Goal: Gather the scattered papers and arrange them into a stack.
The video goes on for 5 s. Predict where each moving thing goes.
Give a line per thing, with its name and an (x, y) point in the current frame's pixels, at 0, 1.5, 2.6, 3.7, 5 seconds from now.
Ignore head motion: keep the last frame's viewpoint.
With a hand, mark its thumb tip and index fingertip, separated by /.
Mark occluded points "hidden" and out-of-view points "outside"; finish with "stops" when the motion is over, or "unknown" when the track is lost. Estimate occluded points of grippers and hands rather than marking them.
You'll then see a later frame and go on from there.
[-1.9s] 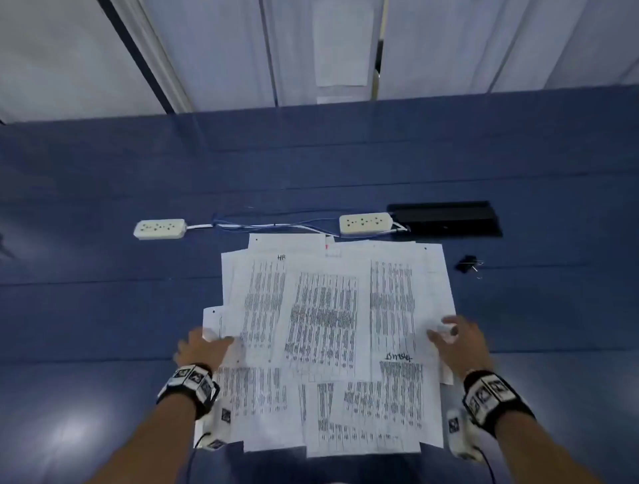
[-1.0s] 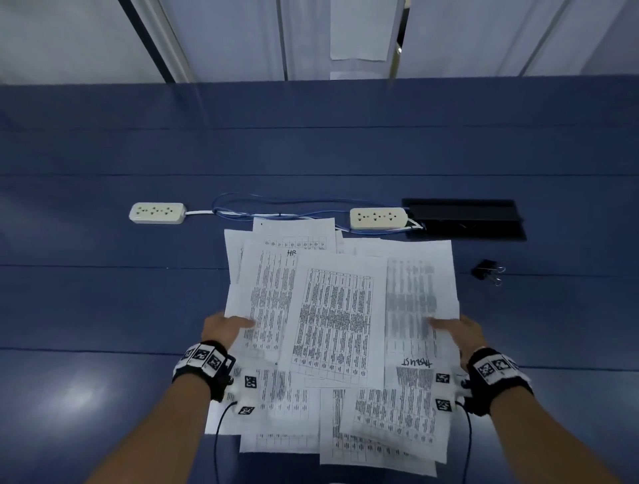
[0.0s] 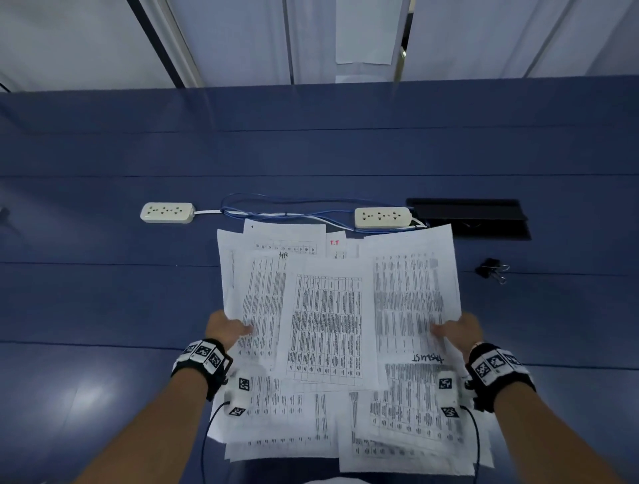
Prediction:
stack of printed white papers: (341, 344) (327, 344) (346, 337) (347, 341) (352, 345)
left hand: (254, 329)/(234, 321) (280, 323)/(273, 319) (306, 331)/(287, 308) (305, 320)/(296, 316) (298, 309)/(296, 313)
right hand: (432, 325)/(439, 320) (376, 320)/(376, 310) (407, 320)/(437, 312) (393, 321)/(414, 319) (385, 325)/(411, 326)

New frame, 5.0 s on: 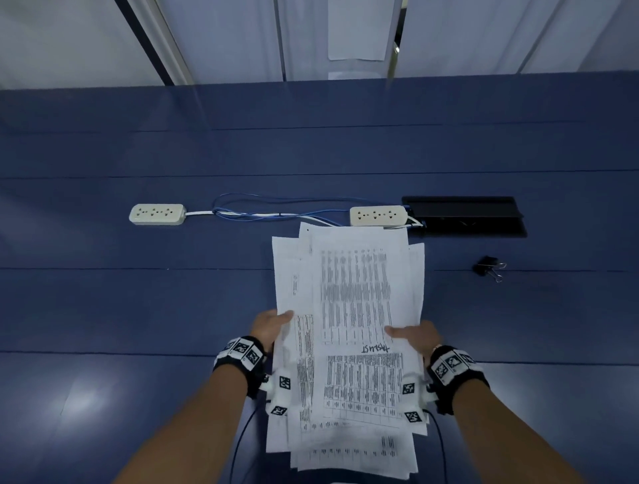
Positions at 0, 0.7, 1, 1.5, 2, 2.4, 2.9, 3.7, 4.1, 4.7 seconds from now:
stack of printed white papers: (349, 347) (346, 341) (347, 349) (348, 338) (347, 249) (353, 237) (356, 253) (351, 283) (357, 296) (356, 287)
left hand: (294, 312)/(292, 315) (311, 317)/(288, 318) (317, 327)/(301, 329) (317, 308)/(283, 289) (304, 290)/(285, 267) (298, 293)/(293, 269) (302, 287)/(293, 266) (300, 299)/(293, 270) (299, 304)/(294, 278) (301, 297)/(297, 270)
right hand: (382, 326)/(408, 327) (389, 318)/(397, 317) (377, 336)/(388, 332) (379, 305)/(403, 294) (394, 287)/(406, 269) (401, 287)/(418, 270) (401, 283)/(414, 270) (397, 301)/(405, 280) (398, 300)/(406, 278) (405, 294)/(412, 273)

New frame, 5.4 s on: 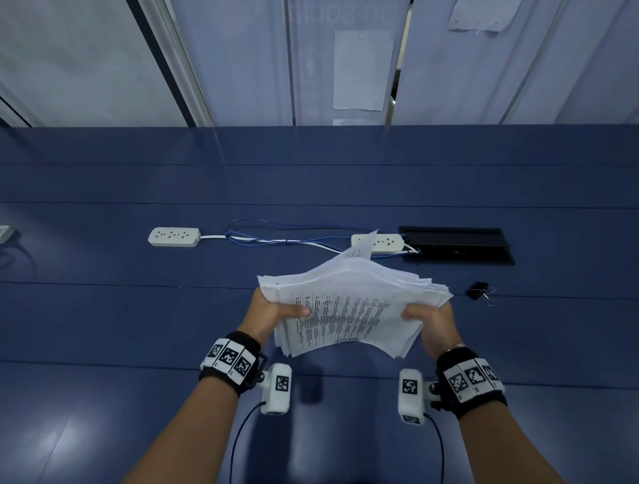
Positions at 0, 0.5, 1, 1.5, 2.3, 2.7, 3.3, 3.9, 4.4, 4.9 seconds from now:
stack of printed white papers: (352, 304) (354, 319) (356, 311) (355, 312) (350, 307) (343, 310) (343, 302) (346, 295) (346, 293) (346, 301)
left hand: (308, 316)/(305, 289) (302, 326)/(303, 297) (308, 322)/(305, 297) (308, 322)/(306, 302) (307, 306)/(303, 287) (308, 317)/(305, 295) (302, 312)/(297, 292) (314, 308)/(306, 276) (314, 304)/(307, 281) (316, 323)/(311, 298)
right hand: (402, 316)/(401, 296) (401, 319)/(401, 299) (401, 321)/(398, 301) (403, 321)/(401, 309) (402, 319)/(402, 282) (398, 328)/(390, 294) (383, 314)/(392, 303) (380, 305)/(385, 281) (383, 300)/(386, 282) (378, 318)/(380, 305)

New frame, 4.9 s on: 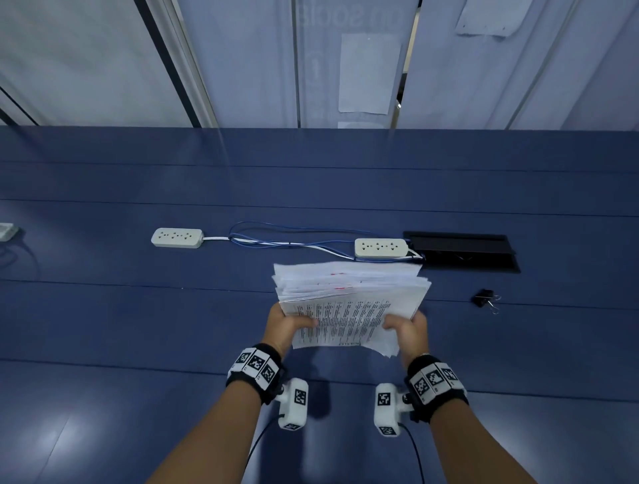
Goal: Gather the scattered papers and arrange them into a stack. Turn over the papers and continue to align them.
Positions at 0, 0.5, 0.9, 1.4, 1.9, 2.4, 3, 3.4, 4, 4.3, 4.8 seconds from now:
stack of printed white papers: (349, 306) (342, 291) (325, 290) (343, 286) (359, 284) (362, 251) (358, 279) (358, 279) (357, 276) (354, 278) (360, 289)
left hand: (318, 328)/(314, 303) (306, 294)/(305, 274) (288, 278)/(293, 274) (297, 254)/(255, 216) (314, 286)/(307, 265) (312, 253)/(305, 245) (305, 285)/(299, 264) (307, 281)/(304, 268) (304, 274)/(299, 262) (308, 275)/(304, 262) (312, 288)/(307, 275)
right hand: (382, 325)/(384, 311) (378, 311)/(379, 299) (377, 284)/(385, 242) (393, 289)/(390, 285) (404, 294)/(407, 277) (408, 263)/(409, 253) (403, 290)/(403, 270) (398, 291)/(400, 272) (400, 286)/(405, 268) (393, 283)/(396, 269) (402, 296)/(402, 277)

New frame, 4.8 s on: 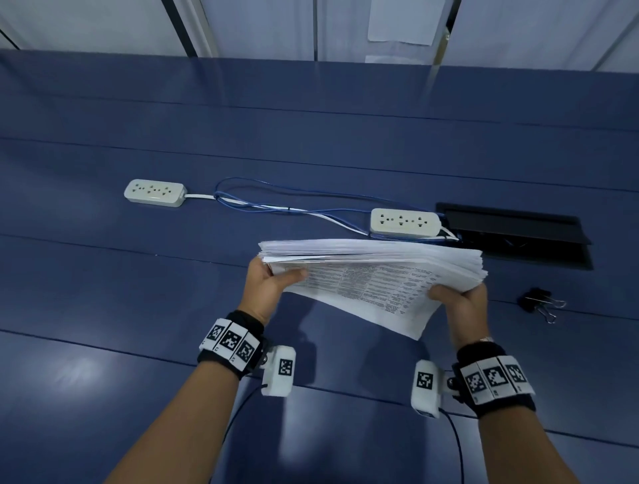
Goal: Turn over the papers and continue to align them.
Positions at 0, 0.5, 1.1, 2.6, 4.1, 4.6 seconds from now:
stack of printed white papers: (371, 279) (372, 276) (365, 249) (356, 267) (363, 264) (359, 256)
left hand: (306, 274)/(302, 255) (306, 282)/(304, 260) (300, 237)/(299, 216) (303, 261)/(293, 239) (307, 260)/(309, 231) (311, 268)/(312, 243)
right hand: (428, 293)/(431, 268) (421, 300)/(425, 277) (415, 243)/(489, 199) (411, 269)/(419, 248) (405, 268)/(412, 253) (396, 279)/(398, 259)

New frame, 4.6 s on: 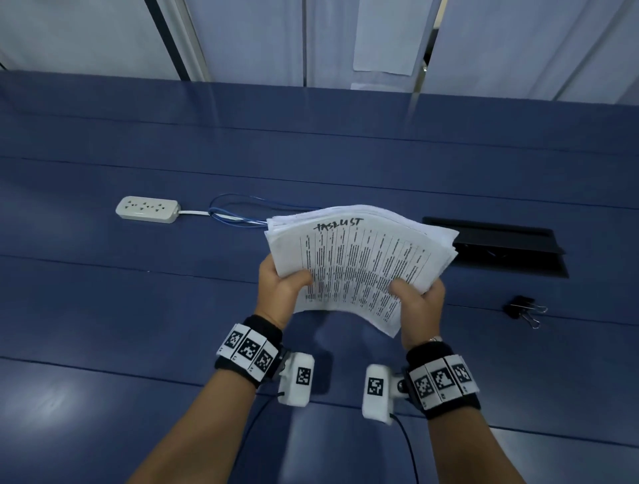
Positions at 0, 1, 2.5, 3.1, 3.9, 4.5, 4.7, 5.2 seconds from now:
stack of printed white papers: (356, 265) (345, 263) (349, 268) (337, 243) (349, 266) (347, 272) (346, 271) (346, 260)
left hand: (311, 278)/(312, 255) (309, 232)/(313, 225) (294, 269)/(294, 253) (303, 277)/(308, 270) (299, 270)/(292, 242) (299, 278)/(301, 263) (299, 279)/(301, 263) (296, 268)/(294, 239)
right hand: (392, 287)/(393, 269) (383, 238)/(384, 217) (394, 279)/(399, 262) (379, 254)/(389, 238) (394, 275)/(402, 260) (385, 285)/(392, 274) (384, 292)/(384, 276) (389, 279)/(393, 252)

